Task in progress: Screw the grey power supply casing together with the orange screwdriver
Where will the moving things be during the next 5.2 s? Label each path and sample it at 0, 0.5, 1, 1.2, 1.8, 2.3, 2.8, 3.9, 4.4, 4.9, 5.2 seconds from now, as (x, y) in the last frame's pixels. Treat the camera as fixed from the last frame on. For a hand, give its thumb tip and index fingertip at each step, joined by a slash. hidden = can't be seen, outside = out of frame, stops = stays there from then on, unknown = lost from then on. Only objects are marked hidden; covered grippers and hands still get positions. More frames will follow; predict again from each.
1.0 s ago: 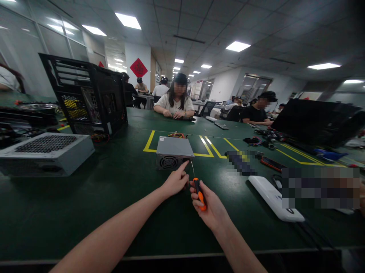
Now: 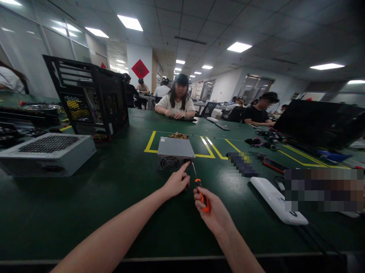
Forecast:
orange and black screwdriver: (200, 189) (200, 189) (199, 188) (202, 187) (204, 184) (202, 175) (205, 180) (208, 177) (205, 178) (201, 180) (204, 179)
right hand: (199, 188)/(199, 187) (200, 187)/(198, 187) (200, 187)/(197, 186) (200, 188)/(204, 182) (198, 191)/(198, 181) (203, 185)/(204, 176) (203, 188)/(204, 178) (209, 184)/(210, 178) (206, 186)/(206, 178) (203, 188)/(204, 180) (204, 187)/(207, 180)

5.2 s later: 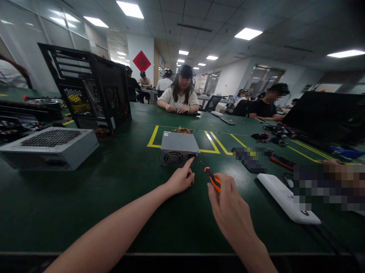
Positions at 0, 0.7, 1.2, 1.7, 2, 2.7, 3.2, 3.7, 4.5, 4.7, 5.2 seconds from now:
left hand: (195, 175)/(195, 157) (194, 176)/(195, 157) (194, 176)/(194, 157) (194, 176)/(195, 157) (195, 175)/(195, 157) (194, 176)/(195, 157) (195, 175)/(195, 157) (194, 176)/(195, 157) (192, 171)/(197, 159) (186, 166)/(194, 159) (186, 170)/(194, 158)
right hand: (211, 184)/(213, 177) (209, 185)/(208, 178) (213, 185)/(212, 178) (216, 181)/(216, 175) (211, 183)/(212, 173) (209, 188)/(203, 175) (212, 186)/(211, 174) stops

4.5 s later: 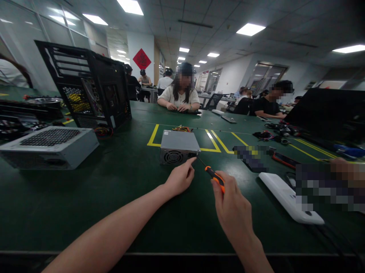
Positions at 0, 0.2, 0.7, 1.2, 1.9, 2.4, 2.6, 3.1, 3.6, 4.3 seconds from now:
orange and black screwdriver: (212, 174) (212, 175) (212, 175) (209, 174) (207, 179) (210, 182) (208, 185) (204, 184) (206, 184) (207, 183)
left hand: (192, 170)/(197, 158) (187, 164)/(195, 158) (186, 169)/(195, 157) stops
right hand: (214, 183)/(215, 175) (214, 184)/(215, 175) (214, 183)/(213, 175) (211, 183)/(210, 176) (206, 185)/(207, 177) (205, 186)/(209, 181) (207, 180)/(207, 182) (205, 182)/(200, 180) (206, 180)/(202, 179) (207, 180)/(205, 178)

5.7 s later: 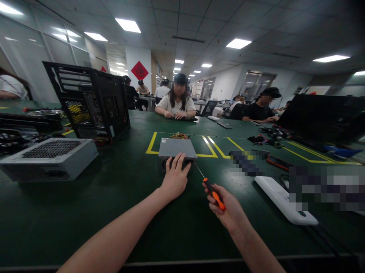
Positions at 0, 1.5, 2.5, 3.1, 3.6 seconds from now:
orange and black screwdriver: (209, 187) (212, 181) (203, 180) (198, 160) (199, 162)
grey power supply with large mesh grille: (52, 159) (52, 159) (52, 159) (52, 159) (65, 153)
left hand: (185, 174)/(192, 164) (184, 174)/(192, 163) (183, 175)/(190, 169) (154, 162)/(152, 146) (79, 158)/(48, 152)
right hand: (212, 185)/(207, 185) (213, 185)/(211, 181) (204, 184)/(201, 179) (192, 145)/(190, 147) (190, 147)/(189, 148)

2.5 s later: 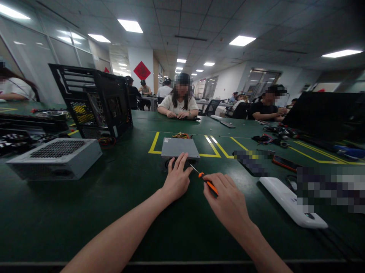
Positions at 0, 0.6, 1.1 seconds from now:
orange and black screwdriver: (206, 180) (201, 160) (202, 162)
grey power supply with large mesh grille: (58, 158) (58, 158) (71, 153)
left hand: (186, 175)/(193, 169) (157, 162)/(155, 146) (85, 158)/(55, 152)
right hand: (207, 185)/(204, 179) (195, 145)/(193, 147) (193, 146)/(192, 148)

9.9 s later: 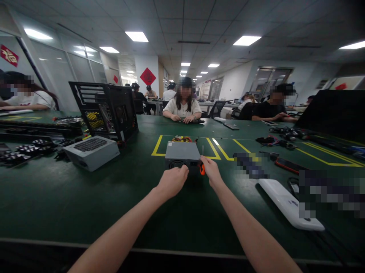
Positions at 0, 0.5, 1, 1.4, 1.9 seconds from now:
left hand: (187, 172)/(186, 172) (192, 176)/(194, 176) (191, 179)/(196, 178) (178, 161)/(182, 161) (183, 180)/(185, 179)

